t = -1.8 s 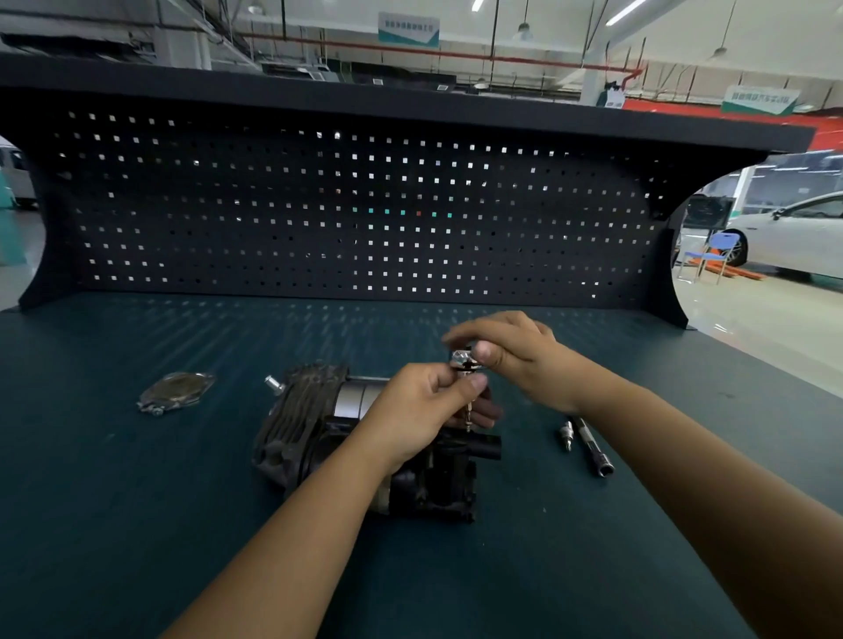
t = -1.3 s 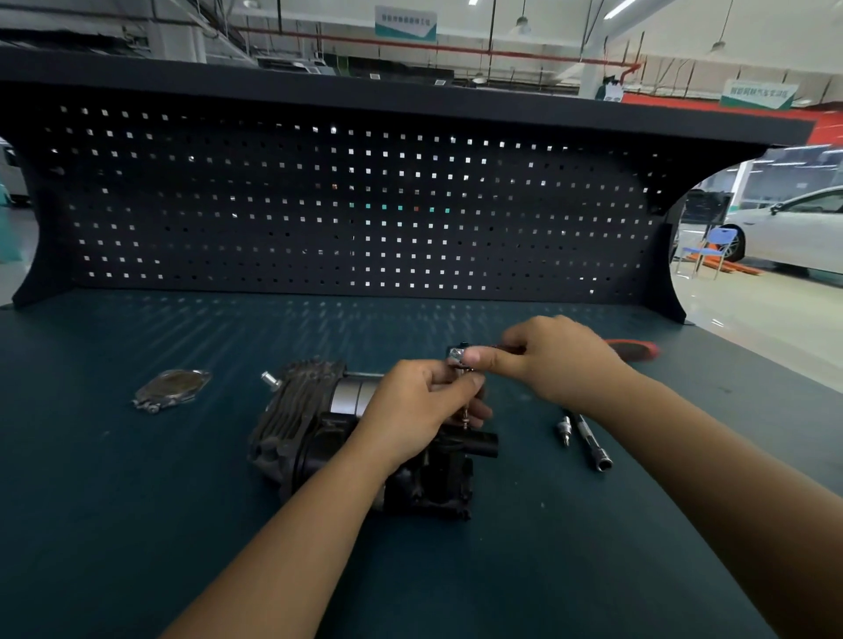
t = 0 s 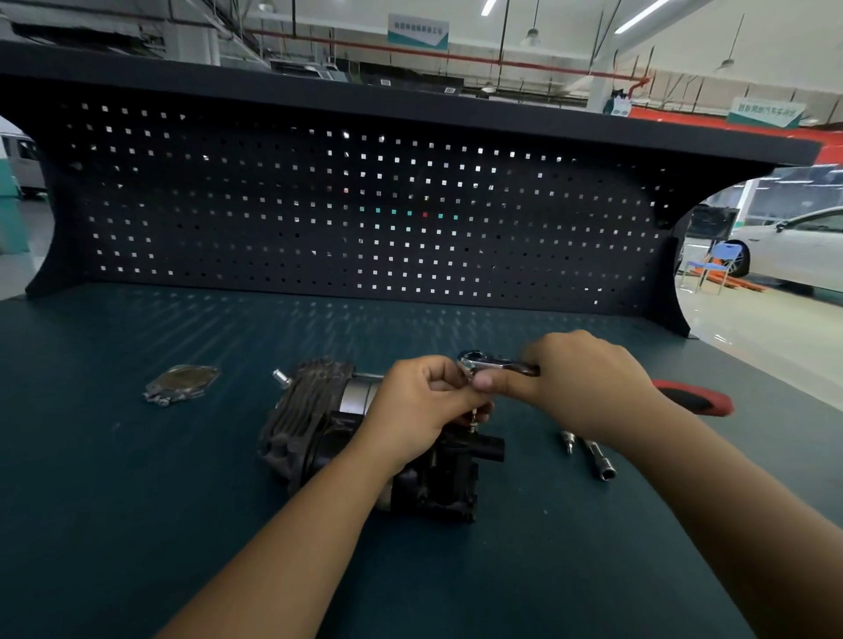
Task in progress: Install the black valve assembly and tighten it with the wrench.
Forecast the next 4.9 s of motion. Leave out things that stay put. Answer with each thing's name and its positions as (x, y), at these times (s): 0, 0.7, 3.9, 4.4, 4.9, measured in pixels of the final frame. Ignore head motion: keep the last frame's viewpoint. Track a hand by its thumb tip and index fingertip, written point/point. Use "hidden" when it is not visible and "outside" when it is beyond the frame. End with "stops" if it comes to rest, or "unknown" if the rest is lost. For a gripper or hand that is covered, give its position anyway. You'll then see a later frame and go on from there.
red-handled ratchet wrench: (593, 381) (497, 357) (508, 374) (624, 424) (619, 398)
left hand: (492, 391)/(476, 397) (491, 390)/(480, 395) (497, 389)/(495, 408) stops
right hand: (469, 382)/(543, 388) (525, 335)/(516, 328) (546, 362)/(531, 360) (787, 504)/(818, 509) (668, 395)/(691, 390)

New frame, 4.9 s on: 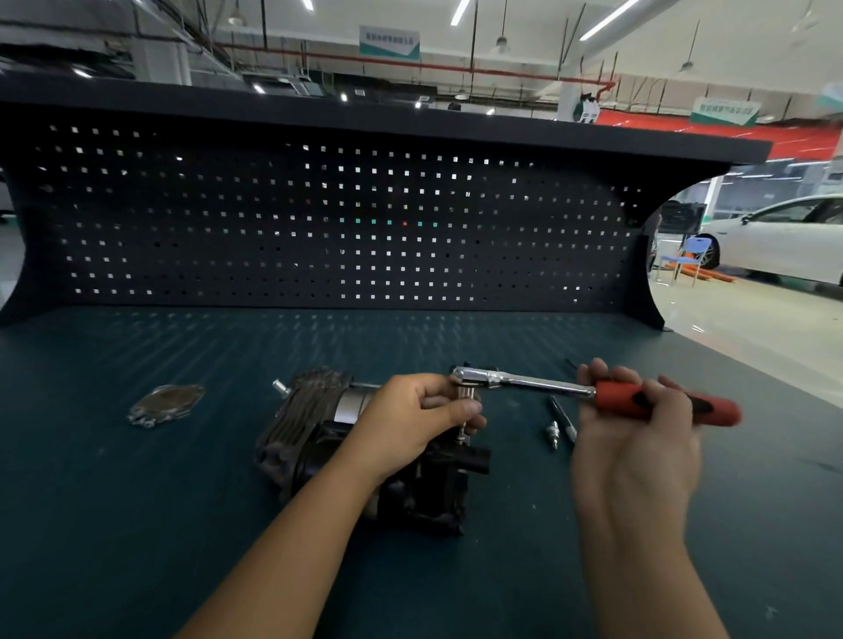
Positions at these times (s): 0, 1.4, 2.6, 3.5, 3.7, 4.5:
red-handled ratchet wrench: (595, 393) (545, 431) (577, 379) (548, 378) (578, 391) (568, 386)
right hand: (639, 387)/(660, 381) (517, 405)/(573, 398) (632, 347)/(638, 361) (603, 351)/(618, 363) (622, 367)/(634, 383) (614, 354)/(624, 367)

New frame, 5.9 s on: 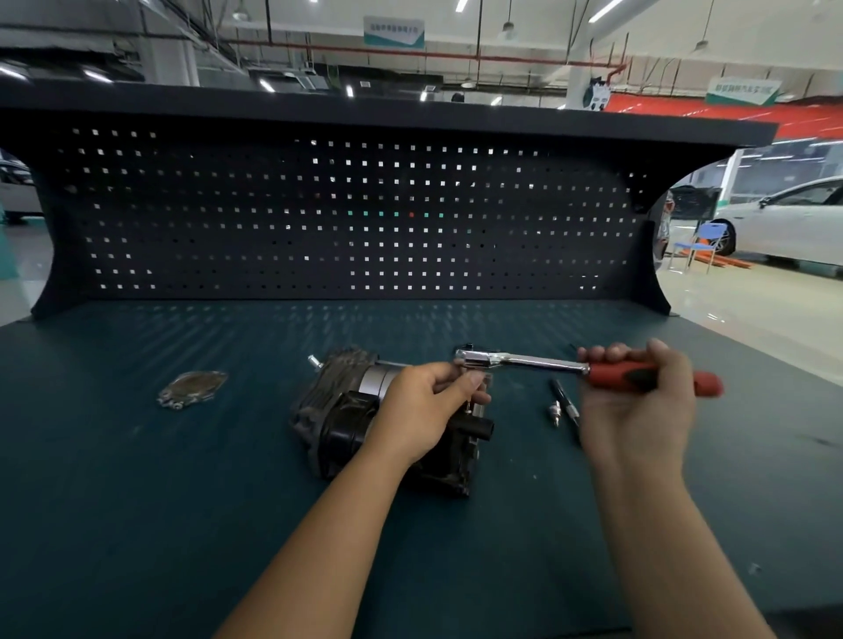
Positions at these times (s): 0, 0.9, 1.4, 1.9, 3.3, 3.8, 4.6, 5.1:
red-handled ratchet wrench: (586, 369) (575, 372) (591, 377) (582, 360) (591, 379) (581, 360) (578, 390) (588, 379)
right hand: (637, 335)/(641, 352) (621, 344)/(634, 356) (644, 346)/(652, 369) (632, 325)/(642, 341) (637, 348)/(645, 363) (634, 320)/(636, 341) (625, 371)/(635, 379) (627, 357)/(635, 373)

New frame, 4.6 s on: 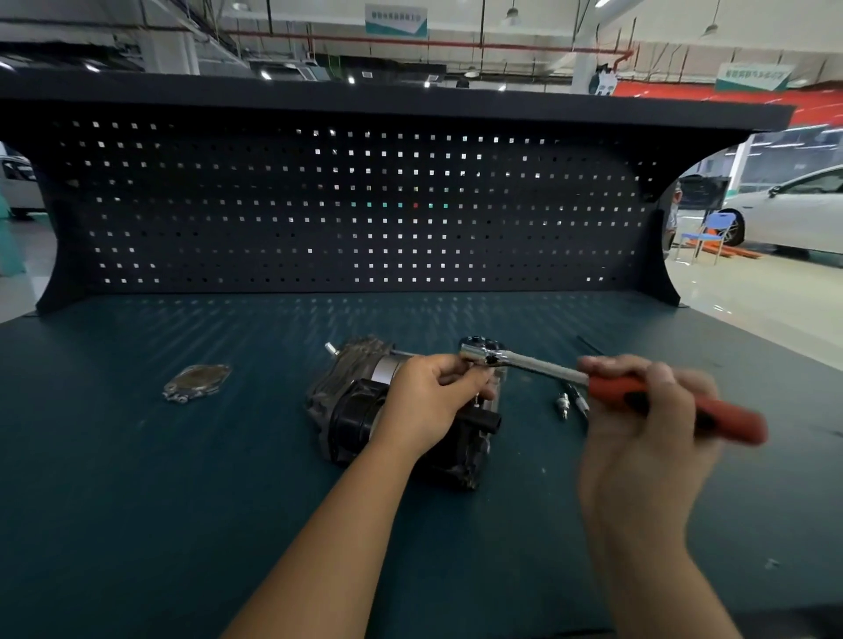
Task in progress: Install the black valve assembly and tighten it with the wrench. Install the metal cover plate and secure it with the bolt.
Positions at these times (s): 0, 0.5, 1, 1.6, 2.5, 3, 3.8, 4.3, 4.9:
red-handled ratchet wrench: (590, 382) (600, 371) (596, 368) (603, 322) (592, 437) (581, 422) (561, 437) stops
air compressor with black valve assembly: (399, 411) (399, 410) (405, 410) (405, 407) (408, 403) (405, 410) (323, 415) (322, 412) (335, 448)
left hand: (488, 366)/(494, 375) (491, 363)/(492, 369) (488, 365)/(488, 366) (491, 365)/(491, 387) (511, 412)/(480, 398) (451, 428)/(457, 392) (201, 411)/(220, 347) (391, 431)/(367, 361) (306, 532)/(348, 440)
right hand: (641, 362)/(653, 370) (641, 347)/(649, 364) (668, 329)/(662, 356) (670, 279)/(683, 301) (576, 431)/(582, 437) (583, 437)/(583, 409) (559, 448)/(562, 443) (561, 445)/(561, 442) (578, 443)/(588, 415)

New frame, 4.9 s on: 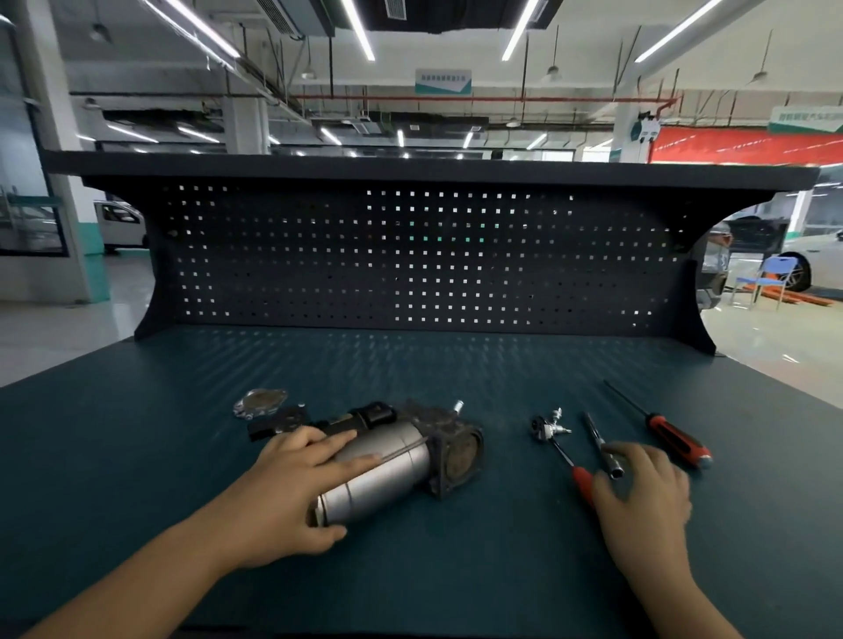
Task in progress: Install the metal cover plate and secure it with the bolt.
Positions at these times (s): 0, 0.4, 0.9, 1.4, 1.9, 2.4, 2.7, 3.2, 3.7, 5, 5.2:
air compressor with black valve assembly: (375, 461) (370, 470) (364, 473) (392, 468) (409, 434) (412, 425) (410, 417) stops
left hand: (349, 530)/(386, 455) (316, 537)/(260, 441) (297, 494)/(267, 434) (294, 435)/(269, 487) (340, 357)/(322, 398) (357, 355)/(376, 369) (297, 350)/(316, 349) (261, 417)/(249, 405) (261, 418)/(260, 414) (257, 424)/(256, 418) (265, 425)/(263, 420)
right hand: (589, 477)/(599, 452) (478, 465)/(474, 458) (469, 448)/(485, 481) (484, 395)/(526, 446) (489, 350)/(518, 408) (498, 357)/(480, 369) (488, 397)/(487, 354) (483, 407)/(486, 364) stops

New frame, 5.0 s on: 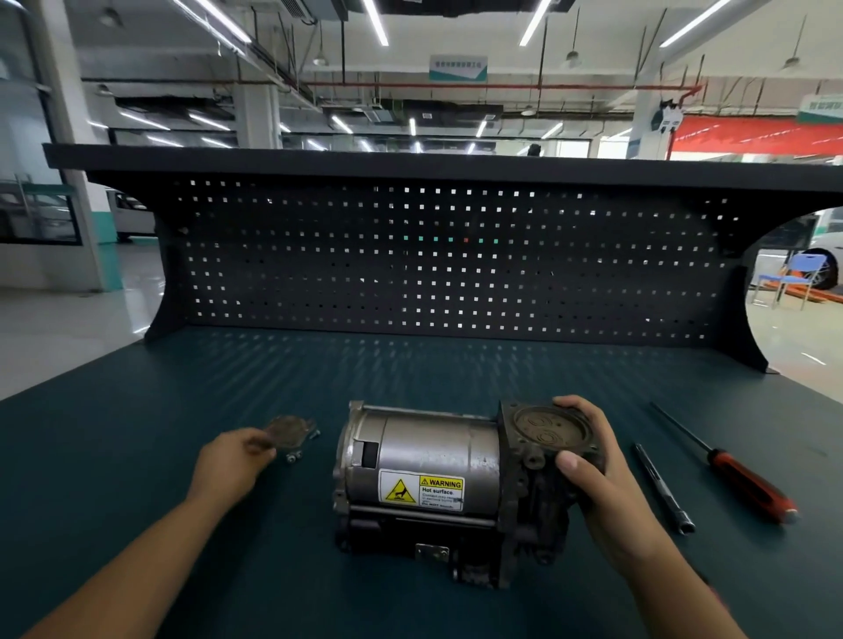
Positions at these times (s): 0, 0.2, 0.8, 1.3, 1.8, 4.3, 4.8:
square metal cover plate: (287, 432) (289, 431) (290, 423) (334, 344) (565, 430) hidden hidden
left hand: (274, 452)/(273, 445) (283, 452)/(281, 446) (298, 434)/(271, 406) (333, 344)/(330, 332) (536, 439)/(566, 424) unknown

